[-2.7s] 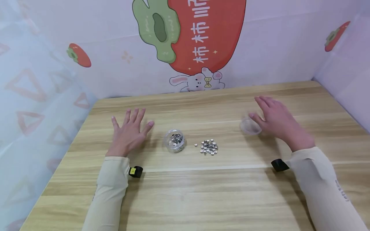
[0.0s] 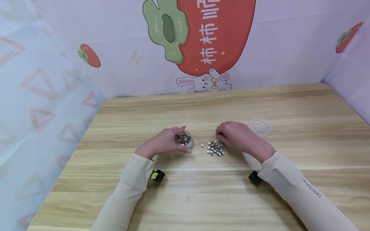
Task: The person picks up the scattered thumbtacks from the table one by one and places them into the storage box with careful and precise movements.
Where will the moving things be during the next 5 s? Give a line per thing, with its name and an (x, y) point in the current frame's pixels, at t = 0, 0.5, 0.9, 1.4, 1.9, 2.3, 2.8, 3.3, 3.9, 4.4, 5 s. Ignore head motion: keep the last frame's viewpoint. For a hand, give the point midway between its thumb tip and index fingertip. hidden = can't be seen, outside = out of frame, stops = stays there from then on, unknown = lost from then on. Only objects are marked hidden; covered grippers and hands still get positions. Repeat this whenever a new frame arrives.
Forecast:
silver thumbtack: (217, 137) (186, 134) hidden hidden hidden hidden hidden hidden hidden hidden hidden
silver thumbtack: hidden hidden hidden hidden (223, 143) (223, 143) (223, 143) (223, 141) (206, 135) (187, 130) hidden
right hand: (215, 139) (184, 137) (178, 136) (202, 133) (220, 134) (222, 142) (221, 146) (222, 142) (203, 137) (185, 132) (178, 126)

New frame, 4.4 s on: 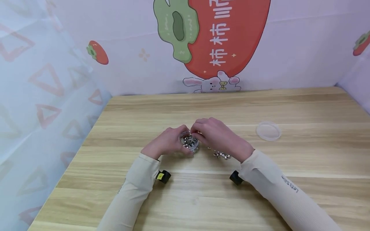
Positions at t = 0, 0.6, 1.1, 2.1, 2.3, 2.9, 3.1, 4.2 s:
silver thumbtack: hidden hidden hidden (211, 153) (211, 152) (190, 133) (181, 133) hidden
left hand: (188, 146) (184, 140) stops
right hand: (189, 136) (183, 129) (216, 137) (210, 156) (210, 155) (189, 136) (179, 134) (221, 150)

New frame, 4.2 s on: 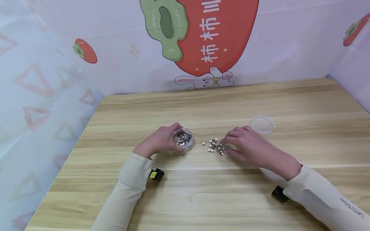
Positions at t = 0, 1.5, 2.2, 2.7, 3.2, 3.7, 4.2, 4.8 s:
silver thumbtack: hidden hidden hidden (225, 145) (225, 145) (214, 133) hidden hidden
right hand: (221, 150) (178, 136) (210, 134) (224, 145) (224, 147) (211, 136) (179, 136) (204, 136)

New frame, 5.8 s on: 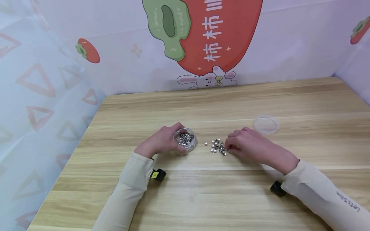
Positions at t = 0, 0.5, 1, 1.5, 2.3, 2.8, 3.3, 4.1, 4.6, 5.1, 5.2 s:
silver thumbtack: (226, 150) (226, 149) (215, 137) hidden hidden hidden hidden hidden hidden hidden hidden
silver thumbtack: hidden hidden hidden hidden (225, 145) (225, 144) (190, 133) hidden hidden hidden hidden
silver thumbtack: hidden hidden hidden hidden hidden hidden hidden (224, 148) (223, 148) (211, 137) (201, 136)
right hand: (226, 151) (226, 150) (213, 140) (179, 137) (220, 138) (224, 144) (189, 136) (220, 141) (223, 151) (209, 141) (199, 138)

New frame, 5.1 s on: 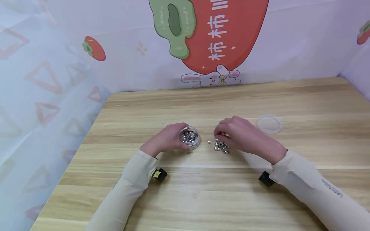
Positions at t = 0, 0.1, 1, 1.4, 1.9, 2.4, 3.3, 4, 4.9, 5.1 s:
silver thumbtack: (216, 136) (206, 134) hidden hidden hidden hidden hidden hidden hidden hidden
silver thumbtack: hidden hidden hidden (228, 145) (227, 144) (217, 131) hidden hidden hidden hidden
silver thumbtack: hidden hidden hidden hidden hidden hidden hidden (226, 150) (214, 135) (196, 132)
right hand: (214, 140) (203, 137) (198, 133) (226, 139) (226, 146) (215, 133) (202, 133) (225, 151) (213, 137) (194, 135)

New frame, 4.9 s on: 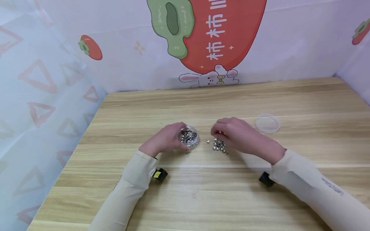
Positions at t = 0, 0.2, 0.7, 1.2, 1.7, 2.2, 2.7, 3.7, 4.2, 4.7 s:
silver thumbtack: (213, 135) (194, 133) hidden hidden hidden hidden hidden hidden hidden hidden
silver thumbtack: hidden hidden hidden hidden (224, 151) (211, 138) hidden hidden hidden hidden
silver thumbtack: hidden hidden hidden hidden hidden hidden hidden (221, 151) (206, 137) hidden
right hand: (212, 138) (193, 135) (183, 135) (214, 140) (225, 154) (208, 140) (181, 135) (220, 154) (204, 140) (183, 133)

